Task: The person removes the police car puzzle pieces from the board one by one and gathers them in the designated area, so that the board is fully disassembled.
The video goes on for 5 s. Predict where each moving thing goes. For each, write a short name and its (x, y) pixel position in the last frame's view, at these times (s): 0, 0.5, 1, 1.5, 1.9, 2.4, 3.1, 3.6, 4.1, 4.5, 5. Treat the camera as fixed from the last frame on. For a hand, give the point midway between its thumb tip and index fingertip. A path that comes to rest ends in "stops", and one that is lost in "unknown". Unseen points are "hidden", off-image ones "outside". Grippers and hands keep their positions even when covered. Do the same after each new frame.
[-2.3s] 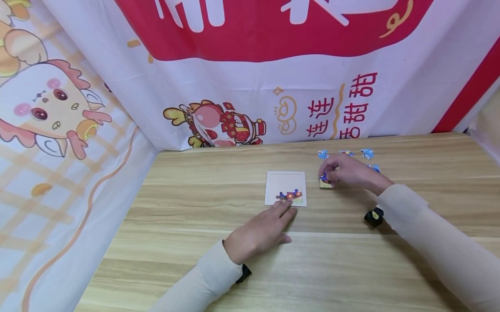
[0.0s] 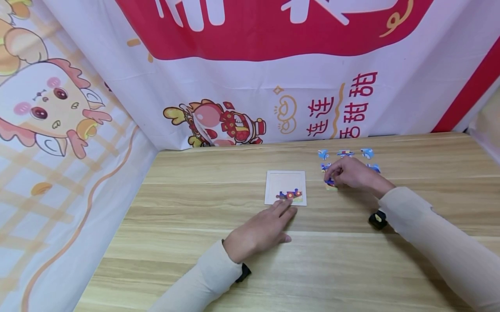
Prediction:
blue and red edge puzzle piece: (284, 196) (284, 196) (284, 196) (284, 196) (284, 196) (285, 196) (284, 195) (285, 195) (285, 194) (286, 194) (306, 185)
right hand: (325, 180) (325, 180) (315, 177) (293, 182) (284, 189) (284, 192) (281, 194) (281, 193) (281, 191) (282, 188) (303, 179)

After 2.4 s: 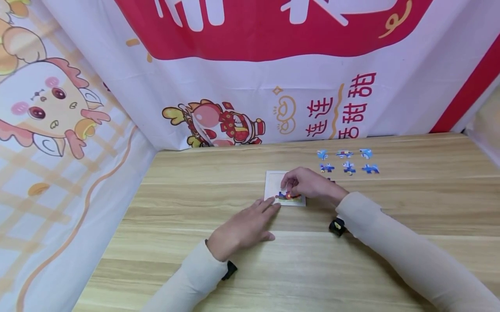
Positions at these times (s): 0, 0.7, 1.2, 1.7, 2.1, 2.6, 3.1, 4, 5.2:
blue and red edge puzzle piece: (284, 196) (284, 196) (284, 196) (284, 195) (285, 194) (305, 186) (336, 182) (353, 181) (352, 184)
right hand: (283, 192) (280, 194) (280, 193) (280, 191) (281, 188) (303, 179) (332, 175) (349, 175) (350, 178)

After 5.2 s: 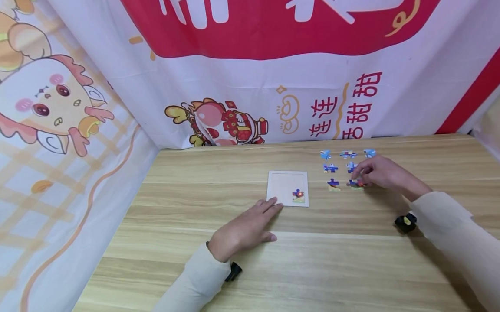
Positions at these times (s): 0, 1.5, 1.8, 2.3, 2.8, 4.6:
right hand: (354, 178) (353, 183) (353, 183) (352, 181) (327, 180) (293, 192)

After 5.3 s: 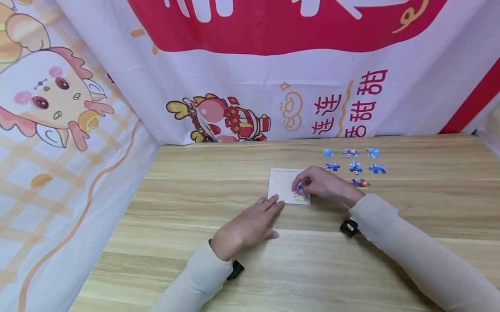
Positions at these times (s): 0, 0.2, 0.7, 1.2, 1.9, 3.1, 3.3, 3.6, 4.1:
blue, red and yellow corner puzzle piece: (300, 192) (300, 193) (301, 192) (307, 190) (347, 182) (383, 182) stops
right hand: (293, 192) (293, 191) (293, 190) (300, 187) (338, 178) (375, 179) stops

